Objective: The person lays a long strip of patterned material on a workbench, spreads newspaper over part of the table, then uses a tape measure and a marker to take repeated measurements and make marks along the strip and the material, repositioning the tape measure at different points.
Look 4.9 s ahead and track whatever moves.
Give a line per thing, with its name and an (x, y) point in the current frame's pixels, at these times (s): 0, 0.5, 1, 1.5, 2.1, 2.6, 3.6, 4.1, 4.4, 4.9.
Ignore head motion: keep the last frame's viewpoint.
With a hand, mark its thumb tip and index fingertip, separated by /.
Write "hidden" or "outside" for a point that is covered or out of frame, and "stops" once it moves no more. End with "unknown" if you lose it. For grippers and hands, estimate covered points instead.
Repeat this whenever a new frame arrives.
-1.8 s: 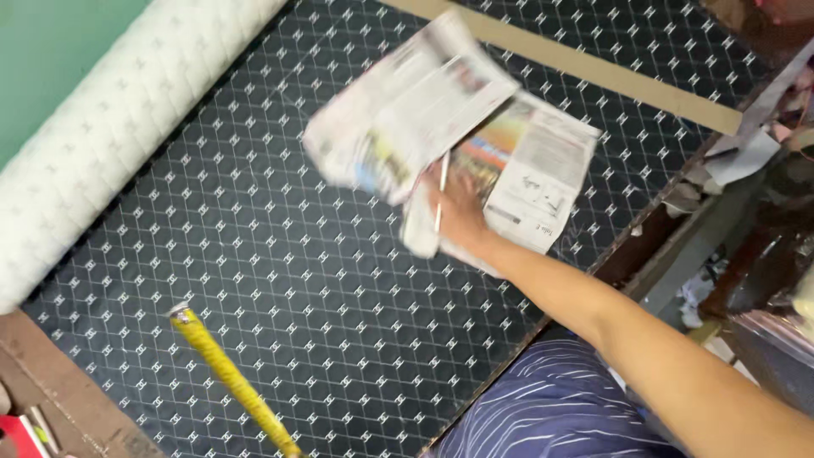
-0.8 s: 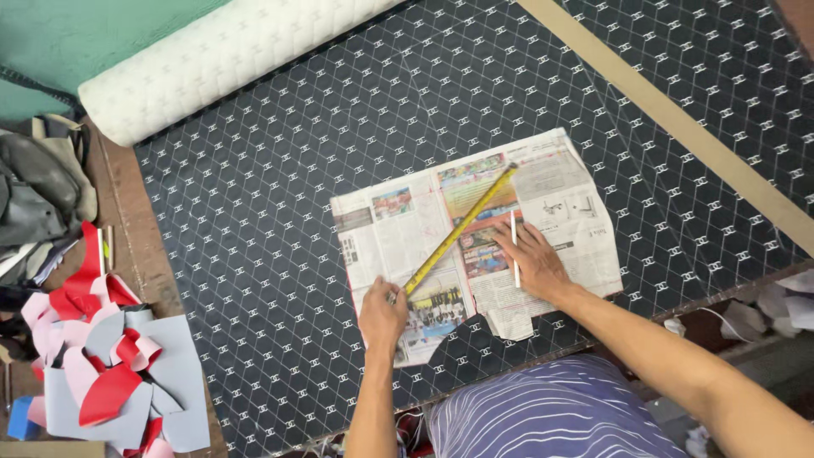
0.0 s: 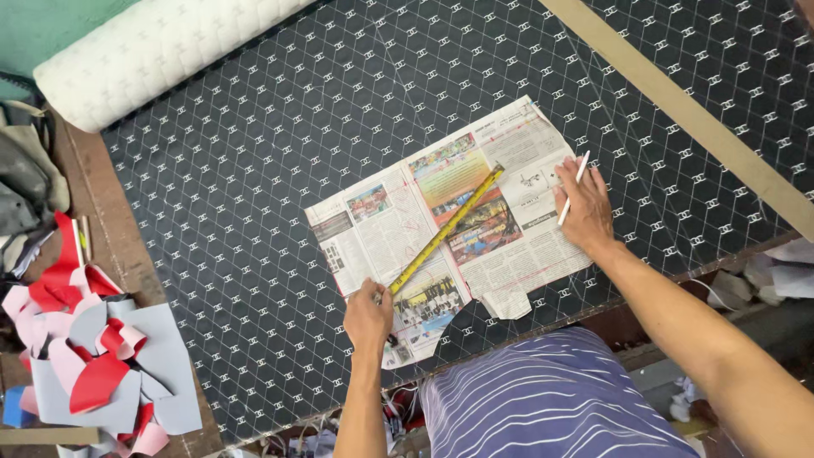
yellow tape measure: (441, 235) (477, 220) (499, 202) (504, 195) (505, 195) (502, 196) (462, 213) (465, 210) (459, 212) (448, 217)
white marking pencil: (574, 188) (578, 190) (565, 196) (556, 200) (562, 196) (564, 195) stops
left hand: (387, 291)/(381, 289) (408, 262)/(403, 263) (429, 238)/(424, 237) (432, 231)/(425, 230) (433, 229)/(427, 227) (422, 239)/(418, 225) (323, 290)/(315, 287) (332, 286)/(318, 288) (333, 285)/(316, 274) (348, 290)/(315, 283)
right hand: (555, 191)/(559, 167) (561, 192)/(566, 169) (551, 198)/(551, 172) (549, 199)/(545, 176) (553, 197)/(550, 174) (552, 201)/(548, 173) (559, 193)/(554, 175) (558, 192)/(552, 174) stops

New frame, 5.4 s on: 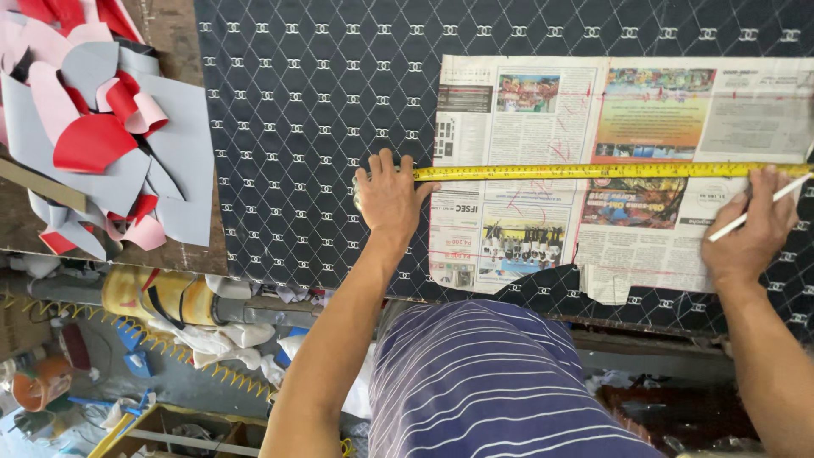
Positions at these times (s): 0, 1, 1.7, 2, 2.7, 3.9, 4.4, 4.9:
yellow tape measure: (610, 170) (602, 169) (489, 228) (349, 142) (330, 145) (333, 127) (329, 147) (329, 136)
white marking pencil: (759, 207) (760, 205) (717, 165) (607, 120) (569, 122) (331, 166) stops
left hand: (438, 188)/(405, 166) (415, 181)/(403, 165) (408, 291)/(399, 292) (335, 301)/(330, 305) (326, 277)/(323, 285) stops
right hand: (742, 207)/(753, 182) (741, 197)/(754, 178) (707, 141)/(707, 153) (579, 119)/(582, 88) (543, 132)/(540, 102) (328, 183)/(302, 165) stops

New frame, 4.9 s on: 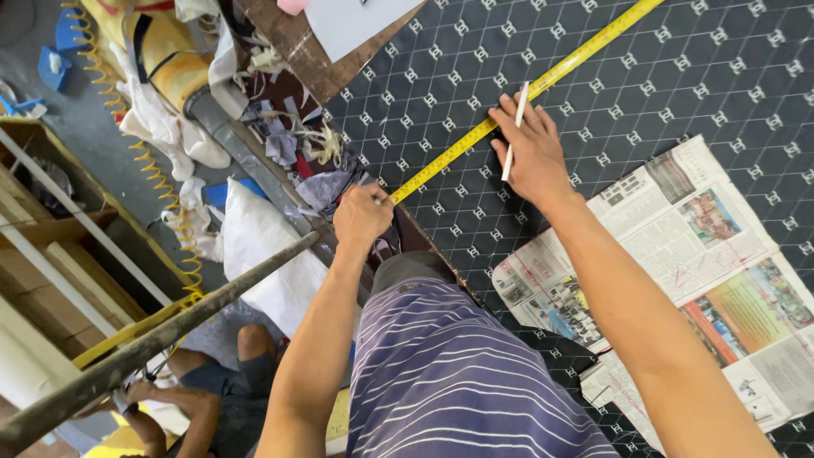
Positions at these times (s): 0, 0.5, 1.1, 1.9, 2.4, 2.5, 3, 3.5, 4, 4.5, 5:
yellow tape measure: (521, 102) (535, 81) (539, 80) (508, 118) (513, 123) (519, 117) (543, 89) (603, 291) (726, 290) (629, 192) (675, 275)
white marking pencil: (515, 131) (510, 134) (512, 134) (517, 142) (521, 141) (521, 141) (521, 144) (794, 369) outside outside (783, 394)
left hand: (390, 202)/(384, 200) (386, 202)/(376, 198) (390, 203)/(381, 198) (392, 205)/(385, 199) (394, 207)/(388, 204) (394, 208)/(388, 204) (388, 208)/(380, 204) (426, 250)/(423, 244) (510, 265)/(504, 257) (484, 291)/(473, 286) (511, 349)/(503, 342)
right hand: (495, 145)/(494, 111) (493, 146)/(492, 113) (494, 146)/(497, 115) (499, 156)/(501, 124) (503, 154)/(502, 123) (502, 154)/(502, 122) (504, 153)/(507, 119) (768, 353)/(794, 334) outside outside (750, 375)/(794, 367)

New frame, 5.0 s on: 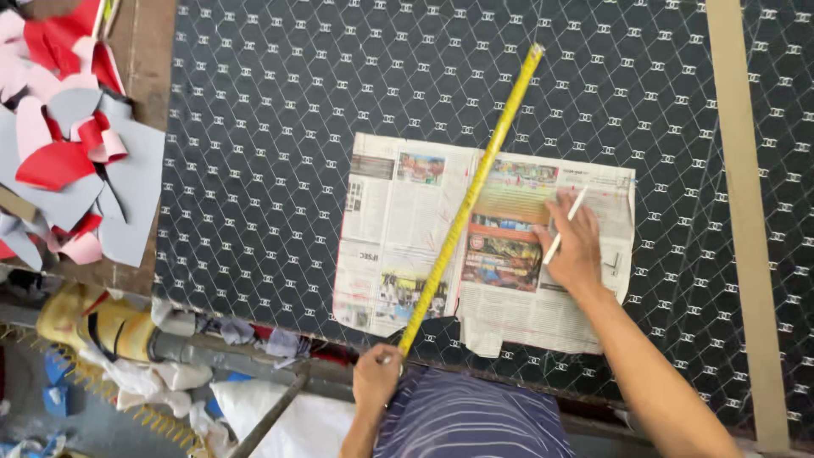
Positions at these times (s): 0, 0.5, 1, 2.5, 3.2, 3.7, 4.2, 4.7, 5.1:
yellow tape measure: (469, 201) (468, 206) (464, 225) (467, 199) (455, 207) (455, 207) (520, 229) (549, 244) (496, 244)
white marking pencil: (565, 225) (498, 203) (495, 203) (528, 162) (555, 50) (553, 47) outside (793, 328) (720, 350)
long tan cardboard strip: (748, 223) (748, 223) (748, 223) (748, 223) (748, 223) (748, 223) (748, 223) outside (616, 140)
left hand: (401, 351)/(397, 350) (436, 367)/(431, 366) (434, 365)/(428, 365) (435, 364)/(429, 370) (431, 366)/(426, 375) (431, 369)/(426, 377) (446, 386)/(439, 380) (441, 361)/(417, 342) (391, 331)/(340, 288)
right hand: (537, 231)/(548, 202) (483, 218)/(477, 194) (482, 217)/(475, 195) (509, 154)/(500, 137) (534, 50)/(528, 50) (536, 47)/(529, 47) (775, 256)/(804, 246) (731, 322)/(764, 307) (651, 339)/(684, 322)

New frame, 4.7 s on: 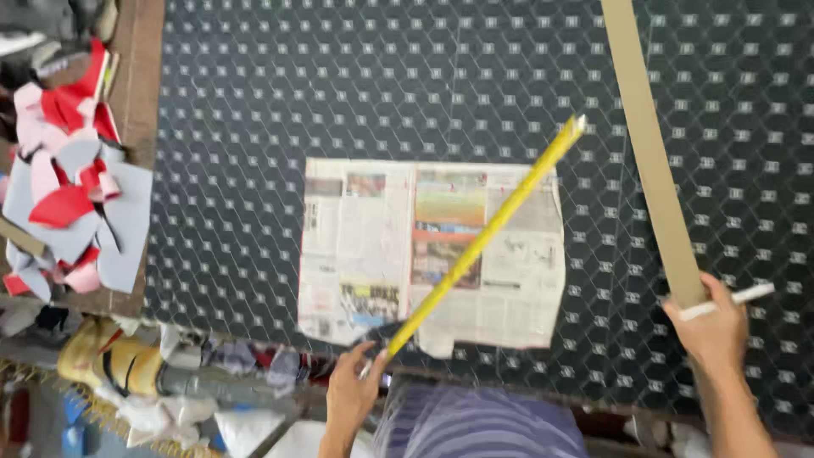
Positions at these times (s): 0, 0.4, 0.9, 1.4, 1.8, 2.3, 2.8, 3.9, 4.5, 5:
yellow tape measure: (483, 239) (435, 245) (376, 251) (318, 258) stops
white marking pencil: (726, 302) (642, 324) (380, 113) (495, 105) (484, 90) (485, 92) (481, 119) (480, 91) (474, 80) (315, 50)
long tan cardboard strip: (655, 172) (529, 149) (336, 126) (302, 105) (286, 92) (305, 92) (324, 89) (294, 87) (315, 83) (339, 97)
left hand: (385, 355)/(366, 339) (328, 325)/(286, 291) (343, 244)/(324, 213) (260, 119)/(215, 101) (237, 98)/(208, 89) (236, 98)/(209, 86) (236, 90)/(209, 80) (265, 95)/(206, 83) (271, 91)/(205, 80) (282, 92)/(210, 81)
right hand: (670, 301)/(699, 284) (583, 321)/(612, 301) (361, 149)/(357, 113) (462, 131)/(469, 96) (460, 102)/(463, 80) (462, 101)/(465, 85) (472, 103)/(474, 88) (459, 96)/(461, 80) (458, 85)/(461, 65) (311, 51)/(309, 51)

